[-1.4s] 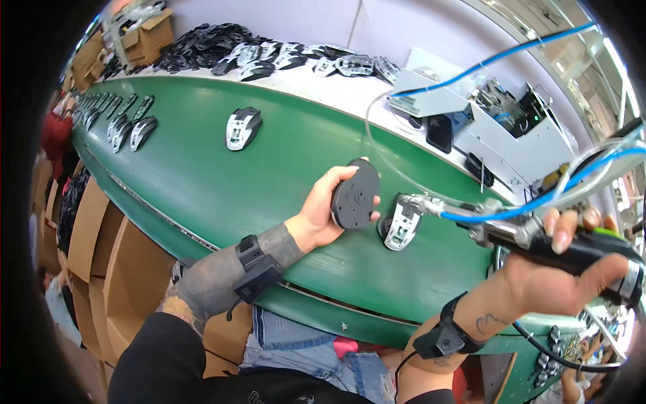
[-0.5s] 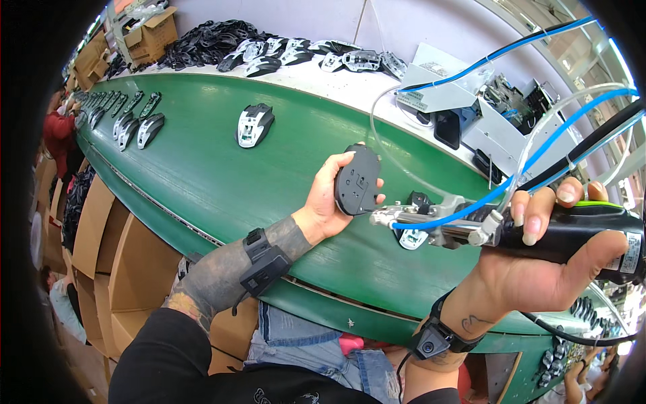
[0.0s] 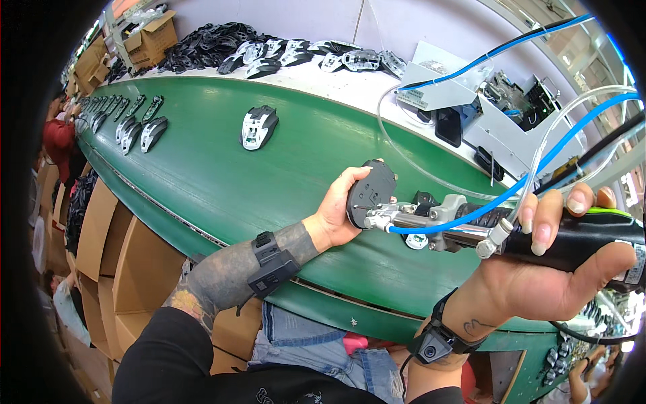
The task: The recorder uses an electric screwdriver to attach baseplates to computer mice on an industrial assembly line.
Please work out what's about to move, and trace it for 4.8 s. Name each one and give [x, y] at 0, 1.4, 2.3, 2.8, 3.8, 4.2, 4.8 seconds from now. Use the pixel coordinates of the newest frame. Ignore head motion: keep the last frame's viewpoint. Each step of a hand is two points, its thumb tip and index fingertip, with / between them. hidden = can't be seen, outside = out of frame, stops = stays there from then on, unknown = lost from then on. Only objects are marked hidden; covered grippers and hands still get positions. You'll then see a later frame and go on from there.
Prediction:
black electric screwdriver: [510, 234] [546, 255] [551, 241] [548, 241] [543, 234] [537, 225] [529, 220]
black and white computer mouse: [370, 193] [354, 169] [437, 210] stops
black and white computer mouse: [259, 127] [259, 127] [353, 177] [348, 178] [367, 197] [384, 213] [382, 213]
left hand: [365, 169]/[385, 165] [373, 185]/[374, 150] [355, 192]/[350, 156] [352, 197]/[358, 167] [368, 206]/[369, 178] [372, 178]/[397, 181] [375, 184]/[394, 179]
right hand: [627, 272]/[605, 182] [641, 260]/[617, 216] [634, 253]/[614, 194] [636, 255]/[616, 195] [637, 263]/[620, 191] [628, 265]/[612, 196] [631, 264]/[612, 190]

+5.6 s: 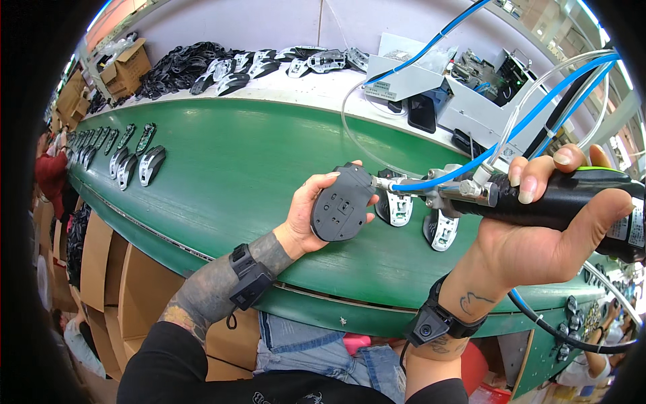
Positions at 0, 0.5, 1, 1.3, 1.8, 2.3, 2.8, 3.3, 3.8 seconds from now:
black electric screwdriver: [503, 197] [498, 196] [499, 195] [491, 203] [459, 200] [488, 217] [454, 205] [507, 208] [514, 284]
black and white computer mouse: [342, 205] [339, 202] [335, 198] [326, 183] [324, 182] [324, 182] [336, 190] [338, 166] [355, 174]
right hand: [622, 222]/[587, 147] [619, 219]/[583, 143] [621, 221]/[588, 149] [621, 223]/[581, 141] [602, 195]/[547, 120] [629, 231]/[589, 146] [613, 214]/[557, 120] [630, 135]/[586, 99] unknown

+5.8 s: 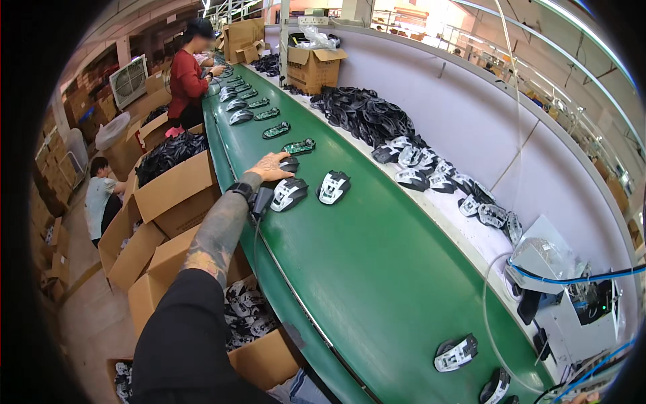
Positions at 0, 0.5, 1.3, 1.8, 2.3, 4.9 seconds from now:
black and white computer mouse: [334, 187] [334, 187] [358, 209] [468, 345] [477, 391] [453, 387]
black and white computer mouse: [288, 164] [303, 145] [305, 159] stops
left hand: [291, 169]/[286, 150] [304, 155]/[304, 137] [375, 224]/[371, 203] [464, 295]/[477, 302] [468, 359]/[481, 352] [471, 356]/[480, 349]

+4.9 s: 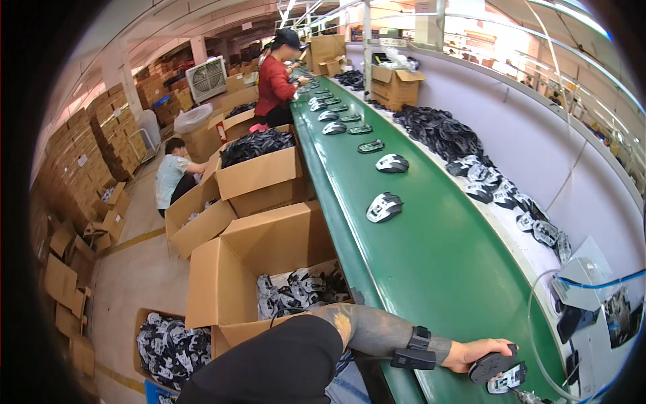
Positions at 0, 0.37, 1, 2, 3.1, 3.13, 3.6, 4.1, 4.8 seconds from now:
black electric screwdriver: hidden hidden outside outside outside outside [556, 396] hidden hidden
black and white computer mouse: [492, 365] [491, 374] [493, 373] [503, 342] [498, 351] [499, 351] [491, 340] [501, 332] [491, 366]
left hand: [509, 350]/[517, 350] [508, 359]/[514, 363] [504, 356]/[511, 364] [506, 330]/[517, 322] [504, 335]/[511, 334] [505, 335]/[511, 333] [501, 331]/[506, 332] [494, 349]/[513, 328] [477, 318]/[487, 297]

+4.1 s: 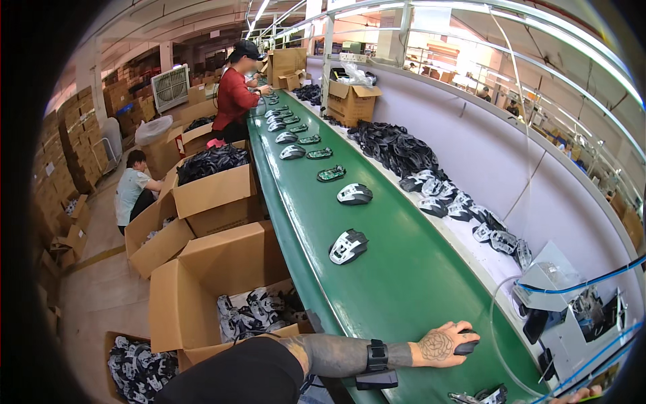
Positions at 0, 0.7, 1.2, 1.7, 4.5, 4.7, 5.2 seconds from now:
black electric screwdriver: hidden hidden hidden hidden hidden [559, 383] outside
black and white computer mouse: [464, 342] outside stops
black and white computer mouse: [348, 246] [348, 246] [406, 289] [465, 336] [475, 395] stops
black and white computer mouse: [354, 194] [354, 194] [354, 194] [354, 194] [381, 213] [411, 264] [455, 366]
left hand: [460, 358]/[478, 337] [438, 331]/[447, 311] [405, 302]/[416, 276] [467, 349]/[472, 321] [387, 227]/[387, 208] [410, 279]/[422, 257] [451, 378]/[468, 357]

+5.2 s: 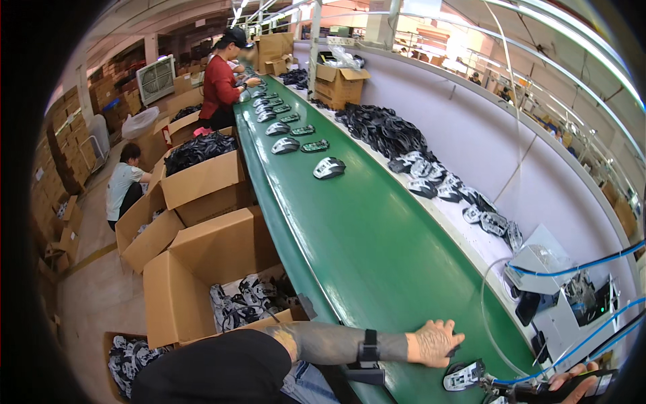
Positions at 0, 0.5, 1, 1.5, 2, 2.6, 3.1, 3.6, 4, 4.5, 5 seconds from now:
black electric screwdriver: [560, 389] [552, 383] [543, 384] [544, 382] [547, 380] [542, 393] [521, 386] [526, 390] [521, 384] [520, 399] [514, 393]
black and white computer mouse: [449, 345] [450, 353] [444, 355] [447, 345] [449, 345] [451, 333] [453, 329] [456, 328] [454, 329] [452, 335] [454, 338]
left hand: [446, 358]/[461, 336] [462, 338]/[474, 340] [457, 343]/[470, 344] [458, 323]/[468, 331] [460, 325]/[473, 331] [458, 311]/[468, 316] [459, 310]/[472, 309] [462, 308]/[474, 307] [460, 309]/[472, 308] [459, 315]/[466, 318] [461, 318]/[470, 321]

